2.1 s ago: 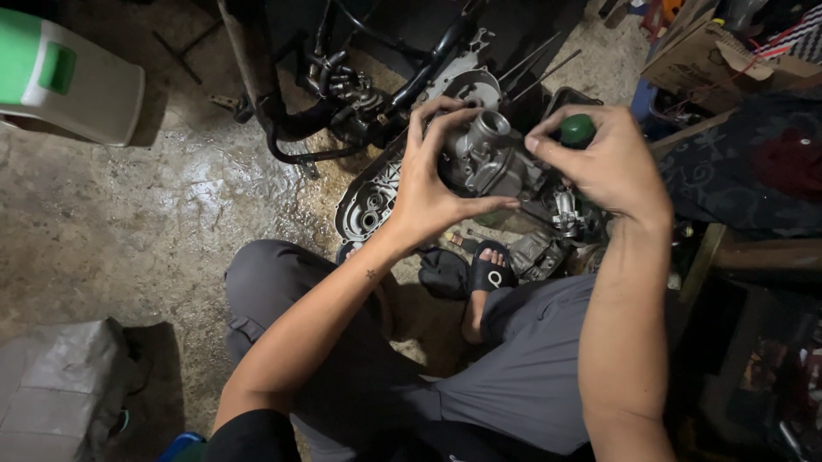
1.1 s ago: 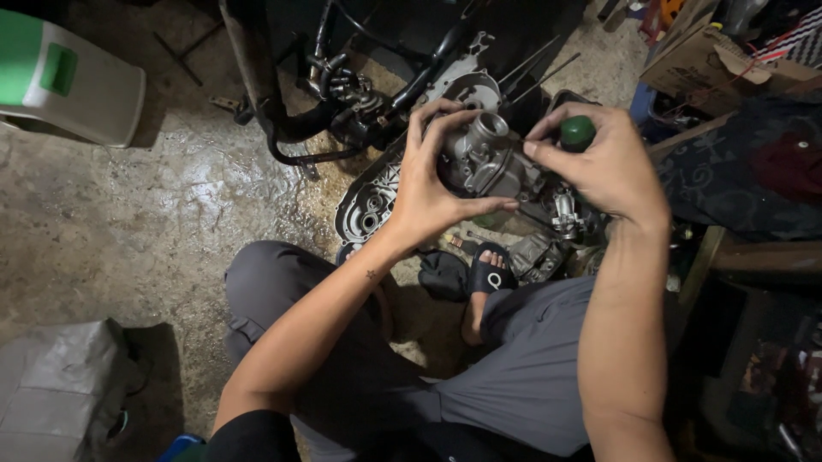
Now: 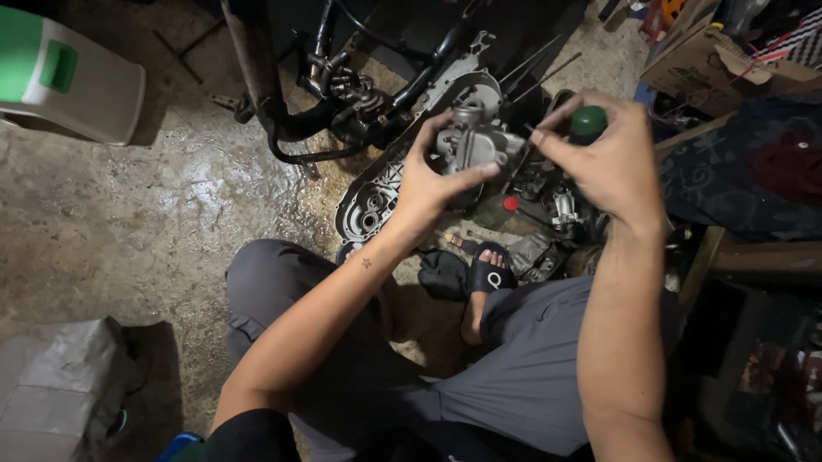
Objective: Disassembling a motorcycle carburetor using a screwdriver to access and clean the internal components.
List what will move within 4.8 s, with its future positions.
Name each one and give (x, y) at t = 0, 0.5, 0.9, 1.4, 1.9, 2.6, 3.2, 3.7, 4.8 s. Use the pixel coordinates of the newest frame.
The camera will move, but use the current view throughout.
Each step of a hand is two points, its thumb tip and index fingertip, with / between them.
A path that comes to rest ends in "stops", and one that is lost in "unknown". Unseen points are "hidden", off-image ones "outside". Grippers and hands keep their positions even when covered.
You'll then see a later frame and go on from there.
silver carburetor body: (464, 139) (461, 131) (461, 126) (455, 133) (444, 139) (451, 146) (458, 149) (431, 130) (463, 179)
gray carburetor float bowl: (496, 150) (489, 134) (489, 133) (567, 111) (585, 118) (590, 115) (612, 129) (578, 113) (511, 113)
green-handled screwdriver: (586, 124) (558, 140) (532, 148) (548, 190) (544, 197) (541, 197) (545, 206) (541, 199) (552, 155)
left hand: (498, 173)/(458, 113) (462, 148)/(456, 118) (456, 135)/(467, 117) (416, 106)/(455, 100) (408, 99)/(459, 111) (415, 103)/(453, 103) (419, 110)/(470, 127) (397, 104)/(433, 98) (485, 151)/(479, 151)
right hand: (540, 136)/(542, 124) (491, 163)/(514, 100) (476, 166)/(497, 109) (604, 137)/(567, 105) (649, 125)/(555, 96) (659, 114)/(543, 116) (685, 129)/(556, 140) (644, 129)/(543, 98) (516, 127)/(530, 141)

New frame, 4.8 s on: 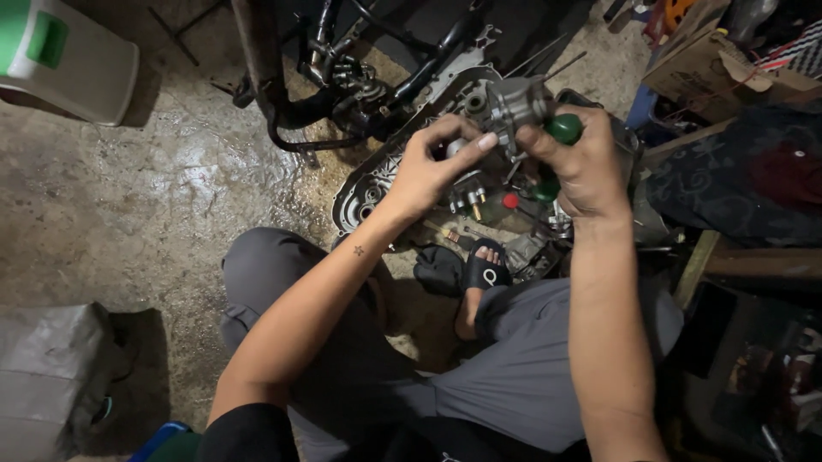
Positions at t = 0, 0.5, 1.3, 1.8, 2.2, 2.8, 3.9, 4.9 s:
silver carburetor body: (467, 173) (461, 162) (468, 176) (444, 134) (438, 139) (438, 140) (443, 139) (448, 151)
gray carburetor float bowl: (518, 108) (547, 100) (503, 117) (437, 75) (422, 75) (422, 76) (438, 82) (461, 86)
green-handled screwdriver: (557, 151) (569, 162) (575, 132) (508, 191) (500, 199) (511, 194) (527, 194) (547, 184)
left hand: (491, 145)/(485, 146) (442, 94)/(471, 114) (490, 127)/(499, 110) (415, 94)/(442, 90) (423, 99)/(415, 85) (436, 105)/(412, 79) (415, 95)/(442, 84) (423, 101)/(454, 84)
right hand: (522, 123)/(536, 137) (559, 103)/(566, 132) (541, 105)/(538, 139) (470, 176)/(474, 150) (471, 174)/(477, 164) (475, 172)/(478, 168) (477, 176)/(485, 162) (502, 161)/(506, 147)

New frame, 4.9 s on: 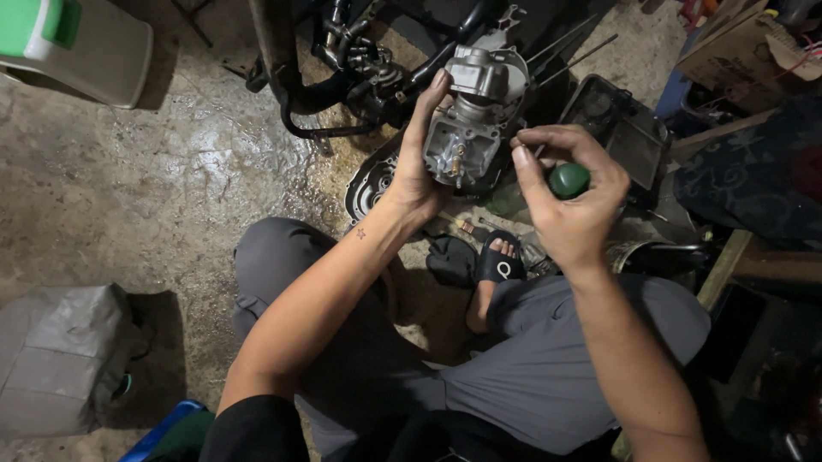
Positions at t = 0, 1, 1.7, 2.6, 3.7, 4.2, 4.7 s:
silver carburetor body: (462, 144) (464, 145) (487, 181) (485, 162) stops
gray carburetor float bowl: (478, 74) (474, 77) (525, 118) (587, 101) (548, 116) (548, 107) (540, 116)
green-handled screwdriver: (568, 181) (577, 162) (584, 157) (580, 209) (567, 211) stops
left hand: (437, 91)/(470, 72) (439, 92)/(466, 72) (506, 132)/(517, 116) (474, 105)/(505, 113) (513, 123)/(513, 123) (485, 106)/(499, 125) (500, 111)/(501, 126)
right hand: (520, 156)/(525, 141) (535, 139)/(537, 122) (527, 142)/(543, 137) (645, 96)/(571, 94) (583, 122)/(566, 138) (593, 108)/(578, 136) (580, 109)/(567, 141)

